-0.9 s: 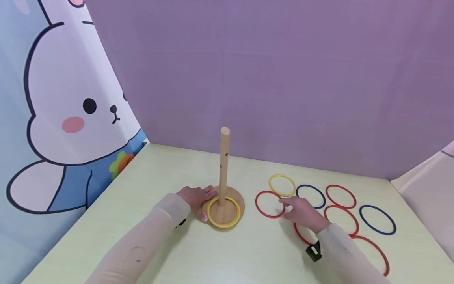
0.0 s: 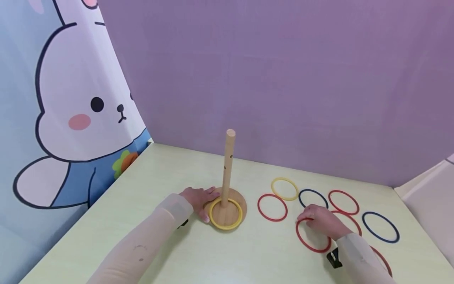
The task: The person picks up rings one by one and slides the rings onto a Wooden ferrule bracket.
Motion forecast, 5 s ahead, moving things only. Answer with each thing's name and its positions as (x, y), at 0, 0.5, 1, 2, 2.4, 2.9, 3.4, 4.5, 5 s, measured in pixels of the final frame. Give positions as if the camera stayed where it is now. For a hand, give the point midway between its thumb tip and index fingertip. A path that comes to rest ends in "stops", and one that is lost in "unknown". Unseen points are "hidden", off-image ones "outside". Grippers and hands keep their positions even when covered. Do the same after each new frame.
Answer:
red plastic ring: (314, 234) (312, 240) (309, 248) (282, 258) (270, 258) (261, 251) (255, 225) (247, 180) (248, 154)
left hand: (213, 208) (211, 210) (209, 212) (206, 214) stops
right hand: (301, 224) (299, 227) (297, 232) (295, 243) (285, 243) (278, 236) (278, 211) (281, 170) (280, 149)

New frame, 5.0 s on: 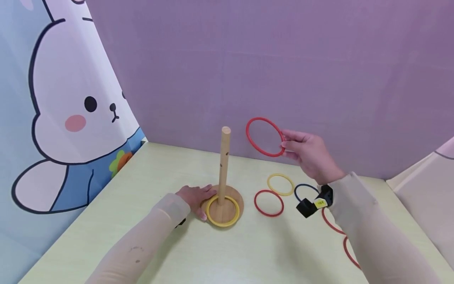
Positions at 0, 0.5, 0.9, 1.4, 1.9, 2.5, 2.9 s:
red plastic ring: (265, 137) (261, 125) (245, 126) (234, 134) (228, 148) (229, 160) (233, 158)
right hand: (280, 137) (275, 126) (261, 127) (250, 133) (244, 143) (242, 153) (244, 151)

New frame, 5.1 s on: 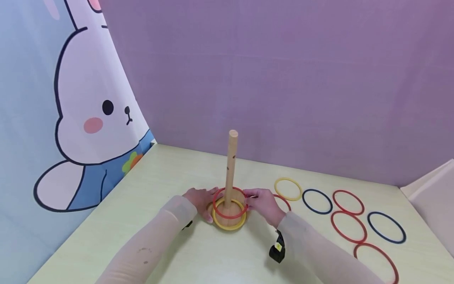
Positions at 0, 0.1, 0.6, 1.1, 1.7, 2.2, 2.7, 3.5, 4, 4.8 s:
right hand: (242, 197) (242, 199) (240, 206) (241, 208) (242, 206) (242, 207) (254, 208) (283, 205) (286, 205) (285, 201)

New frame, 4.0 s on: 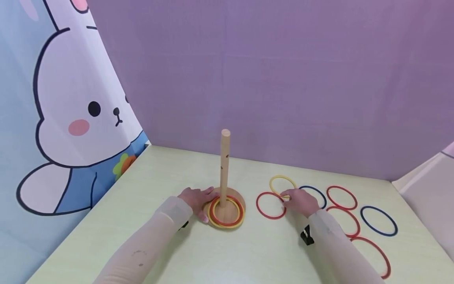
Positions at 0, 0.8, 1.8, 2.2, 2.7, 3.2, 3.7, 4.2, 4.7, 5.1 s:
red plastic ring: (271, 205) (272, 201) (270, 205) (269, 205) (268, 196) (263, 179) (265, 156) (269, 138) (255, 129) (248, 130)
right hand: (280, 203) (279, 199) (278, 204) (278, 203) (277, 193) (273, 175) (276, 157) (280, 142) (269, 132) (262, 133)

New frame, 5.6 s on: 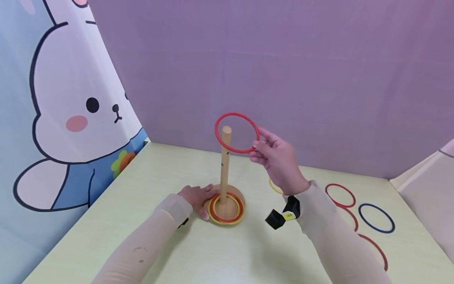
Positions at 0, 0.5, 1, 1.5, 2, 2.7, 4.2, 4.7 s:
red plastic ring: (238, 133) (232, 137) (230, 142) (228, 149) (228, 158) (228, 170) (223, 201) (224, 204)
right hand: (254, 135) (250, 137) (247, 141) (245, 148) (243, 157) (241, 166) (230, 189) (231, 192)

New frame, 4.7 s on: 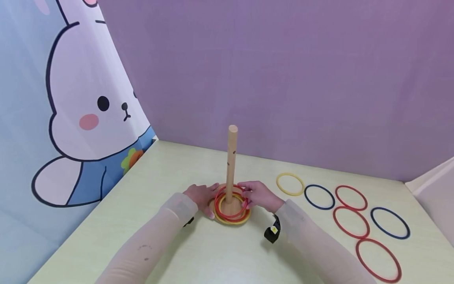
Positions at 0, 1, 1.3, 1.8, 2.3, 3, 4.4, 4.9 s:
left hand: (217, 204) (218, 204) (219, 204) (217, 204) (210, 212) (206, 212) unknown
right hand: (238, 190) (239, 194) (239, 197) (250, 198) (303, 207) (376, 246) unknown

